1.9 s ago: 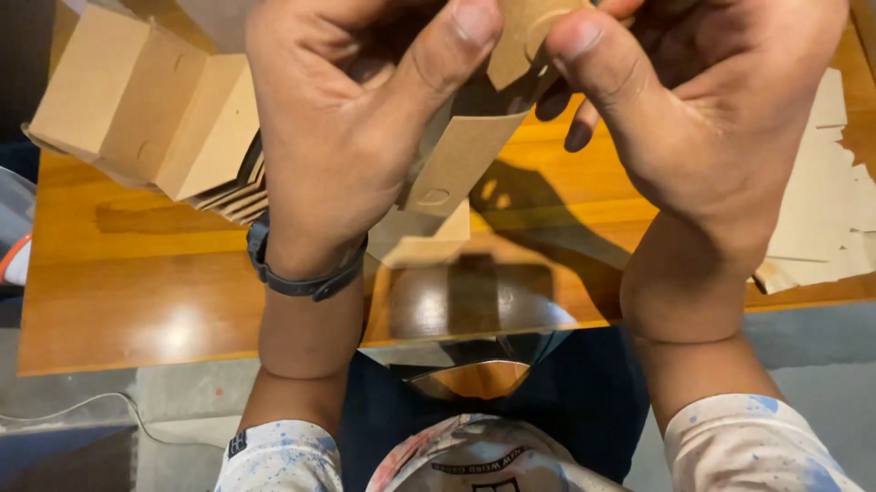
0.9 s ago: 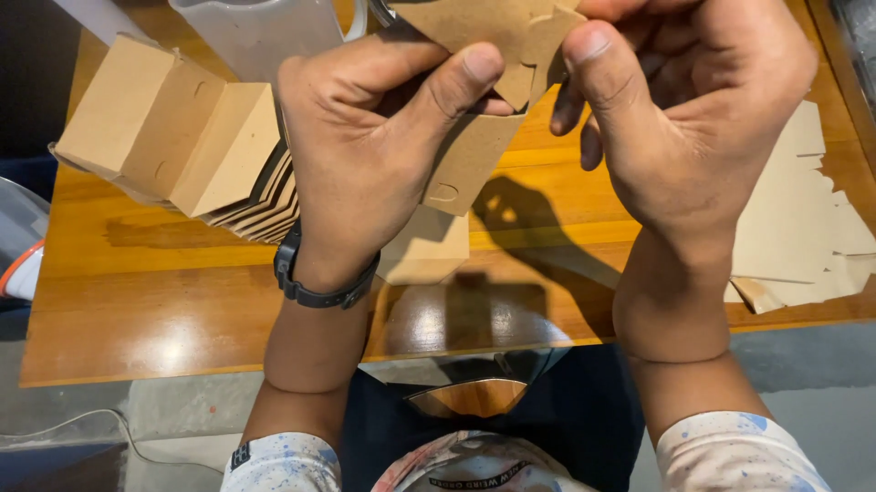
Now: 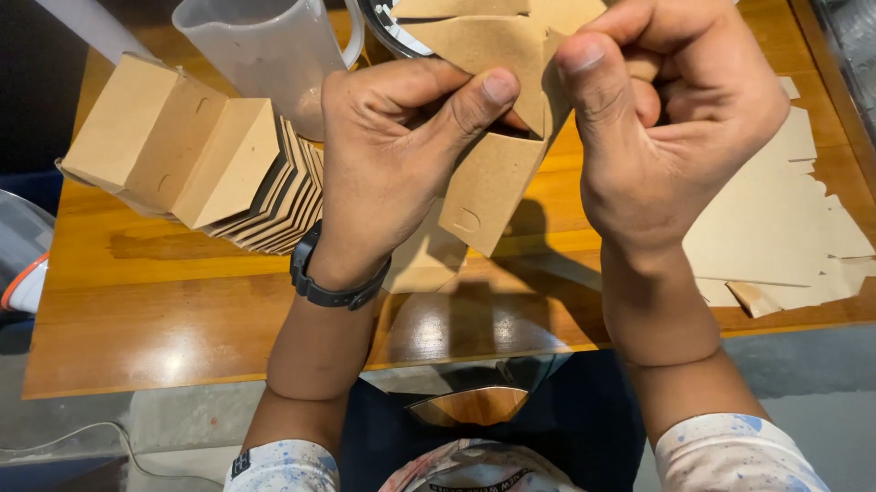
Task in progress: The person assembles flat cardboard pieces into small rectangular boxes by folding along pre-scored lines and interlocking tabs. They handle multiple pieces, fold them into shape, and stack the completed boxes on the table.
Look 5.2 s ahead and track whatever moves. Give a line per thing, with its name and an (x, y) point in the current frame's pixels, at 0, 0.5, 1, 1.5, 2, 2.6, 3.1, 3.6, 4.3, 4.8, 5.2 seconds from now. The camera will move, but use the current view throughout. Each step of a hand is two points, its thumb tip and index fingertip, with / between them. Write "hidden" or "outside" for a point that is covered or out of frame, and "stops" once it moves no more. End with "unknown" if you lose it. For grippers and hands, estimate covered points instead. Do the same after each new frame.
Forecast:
folded brown cardboard box: (506, 96) (525, 38) (577, 24) (466, 69) (478, 121) (477, 145) (468, 129) (480, 115) (465, 43) (451, 43) (500, 17)
left hand: (515, 84)/(520, 120) (501, 107)/(519, 122) outside outside outside (426, 10)/outside outside (322, 45)/outside (359, 117)/(405, 19) (358, 96)/(413, 13) (382, 94)/(454, 15)
right hand: (582, 34)/(591, 45) (778, 29)/outside (717, 28)/outside (679, 96)/outside outside (579, 40)/outside (551, 60)/outside (577, 33)/(589, 5) outside outside outside

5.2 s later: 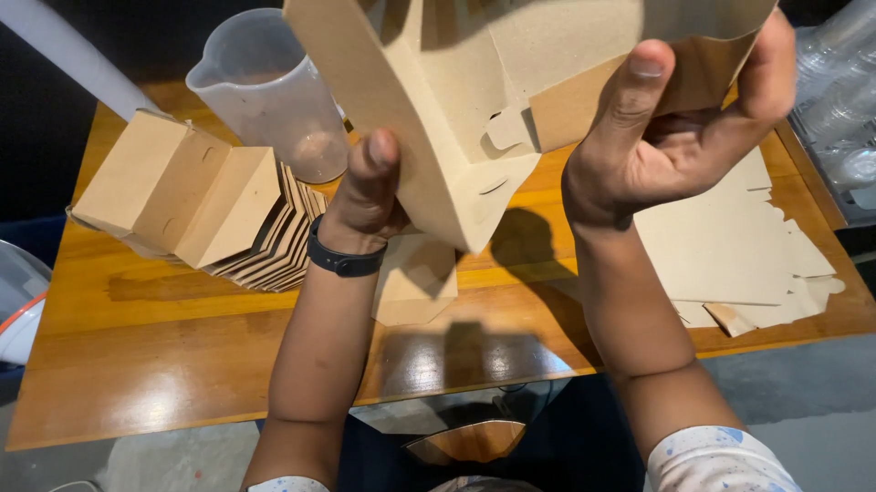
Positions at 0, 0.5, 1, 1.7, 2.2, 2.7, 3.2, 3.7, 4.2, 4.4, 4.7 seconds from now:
folded brown cardboard box: (479, 82) (475, 67) (532, 35) (425, 186) (384, 251) (389, 223) (393, 236) (402, 239) (408, 236) stops
left hand: (381, 145)/(441, 78) (365, 114)/(361, 44) (518, 146)/(498, 111) (277, 131)/(439, 114) (363, 251)/(354, 192) (361, 253)/(349, 226) (360, 261)/(352, 241) (381, 186)/(340, 163) (377, 190)/(357, 166) (377, 190)/(354, 159) (380, 194)/(363, 161)
right hand: (661, 54)/(769, 22) (615, 33)/(672, 0) (631, 72)/(655, 64) (489, 224)/(480, 185) (475, 310)/(448, 289) (414, 211)/(373, 153) (409, 220)/(367, 176) (409, 193)/(419, 149) (423, 185)/(451, 140) (426, 187)/(454, 144) (425, 192)/(450, 153)

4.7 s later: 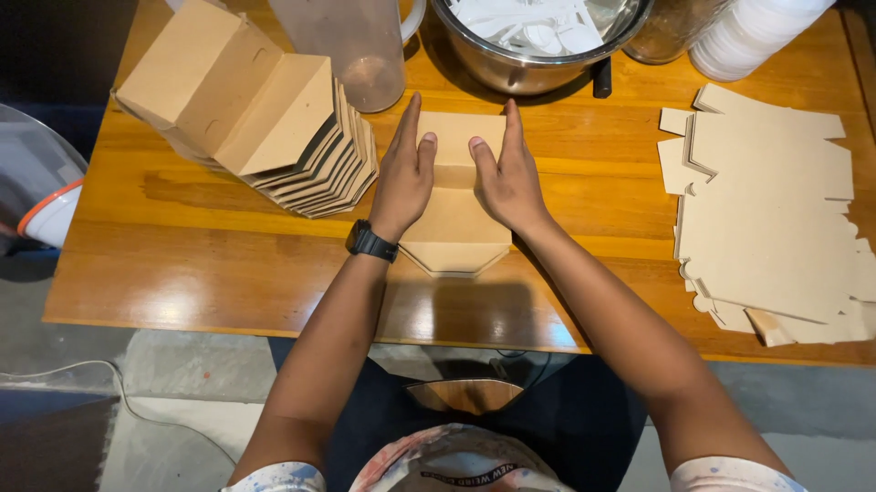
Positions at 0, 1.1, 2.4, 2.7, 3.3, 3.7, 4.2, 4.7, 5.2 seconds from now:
folded brown cardboard box: (454, 189) (436, 162) stops
die-cut cardboard box blank: (764, 208) (792, 216) (797, 206) (706, 188) (582, 255) (603, 252) (608, 263) (616, 258) (607, 274)
left hand: (429, 134)/(416, 95) (607, 180)/(609, 165) (621, 224)/(628, 209) (610, 198)/(615, 161) (521, 209)/(529, 149) (556, 196)/(537, 135) (565, 189)/(565, 163) (580, 204)/(566, 117) (573, 214)/(582, 133)
right hand: (477, 140)/(510, 102) (695, 150)/(724, 148) (745, 155)/(738, 175) (650, 198)/(651, 205) (651, 223)/(676, 171) (702, 185)/(700, 149) (634, 155)/(625, 133) (712, 150)/(693, 143) (640, 193)/(637, 163)

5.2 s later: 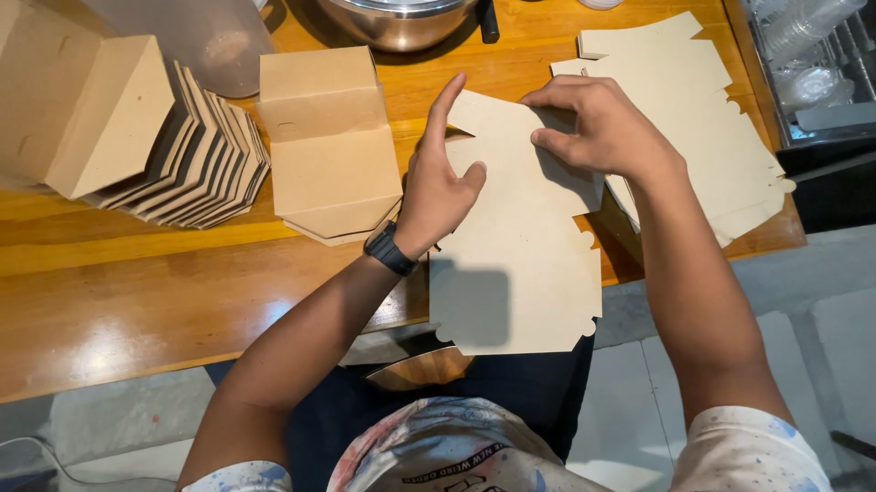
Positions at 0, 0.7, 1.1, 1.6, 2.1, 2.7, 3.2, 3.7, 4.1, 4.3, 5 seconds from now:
die-cut cardboard box blank: (517, 223) (506, 243) (496, 233) (489, 239) (486, 238) (490, 246) (482, 240) (504, 184) (496, 148) (497, 140) (497, 131)
left hand: (474, 168)/(462, 81) (439, 136)/(459, 139) (439, 135)/(453, 132) (456, 169)/(458, 166) (477, 194)/(474, 145) (500, 203)/(473, 150) (495, 207)/(472, 150) (477, 130)/(462, 55) (444, 107)/(448, 89) (434, 105)/(432, 75) (427, 121)/(439, 101)
right hand: (538, 134)/(529, 104) (516, 151)/(490, 135) (501, 137)/(501, 137) (499, 170)/(492, 166) (507, 170)/(500, 146) (515, 169)/(505, 136) (500, 174)/(499, 141) (516, 65)/(519, 63) (475, 58)/(487, 34) (445, 103)/(445, 92) (441, 105)/(438, 89)

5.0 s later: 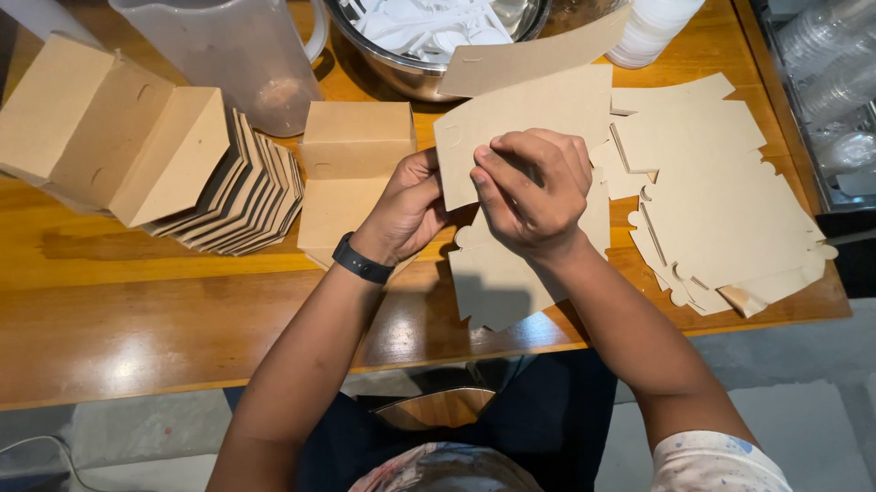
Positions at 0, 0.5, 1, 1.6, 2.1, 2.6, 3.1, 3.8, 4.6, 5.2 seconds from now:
die-cut cardboard box blank: (527, 191) (528, 189) (502, 195) (500, 193) (496, 199) (494, 191) (501, 175) (454, 217) (478, 248) (438, 246)
left hand: (459, 175)/(472, 156) (459, 168)/(469, 147) (442, 156)/(443, 147) (415, 142)/(437, 132) (414, 125)/(446, 128) (411, 125)/(435, 117) (397, 121)/(434, 104) (415, 137)/(460, 120) (406, 138)/(436, 153) (413, 139)/(456, 128)
right hand: (475, 169)/(473, 153) (473, 196)/(463, 171) (475, 183)/(456, 141) (439, 178)/(419, 151) (430, 189)/(424, 146) (448, 176)/(431, 126) (554, 108)/(575, 72) (467, 155)/(471, 144) (481, 157)/(492, 119) (452, 213)/(493, 134)

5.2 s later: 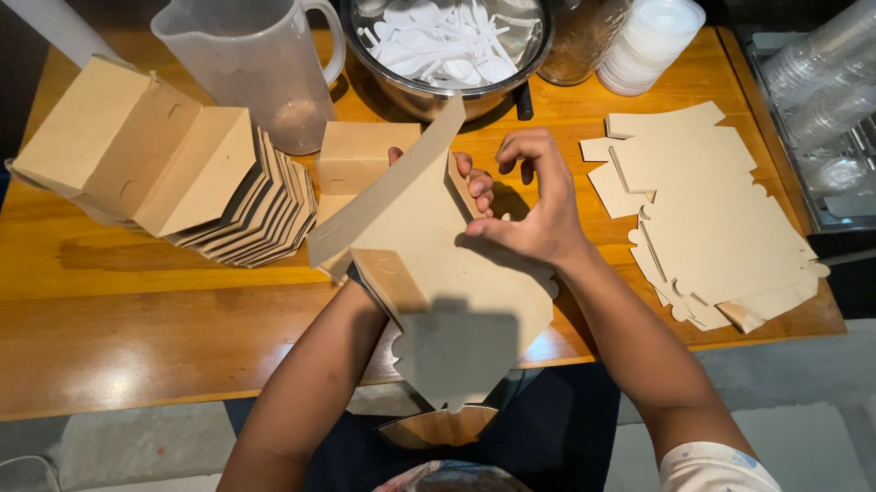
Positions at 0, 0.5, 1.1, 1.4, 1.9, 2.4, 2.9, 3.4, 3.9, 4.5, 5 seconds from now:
die-cut cardboard box blank: (452, 260) (531, 225) (530, 239) (522, 230) (519, 281) (509, 282) (510, 284) (506, 277) (509, 223) (515, 249) (569, 241)
left hand: (430, 159)/(470, 150) (415, 162)/(457, 119) (428, 200)/(441, 168) (428, 161)/(414, 156) (447, 188)/(442, 156) (450, 187)/(450, 165) (458, 189)/(463, 170) (446, 172)/(444, 196) (449, 188)/(448, 194) (459, 203)/(464, 200) (495, 219)/(511, 174)
right hand: (468, 228)/(505, 156) (561, 132)/(561, 128) (545, 142)/(545, 140) (560, 136)/(557, 132) (601, 145)/(558, 122) (548, 177)/(535, 140) (530, 178)/(526, 161) (532, 164)/(531, 148) (617, 96)/(613, 82) (553, 358)/(504, 286) (603, 316)/(564, 281)

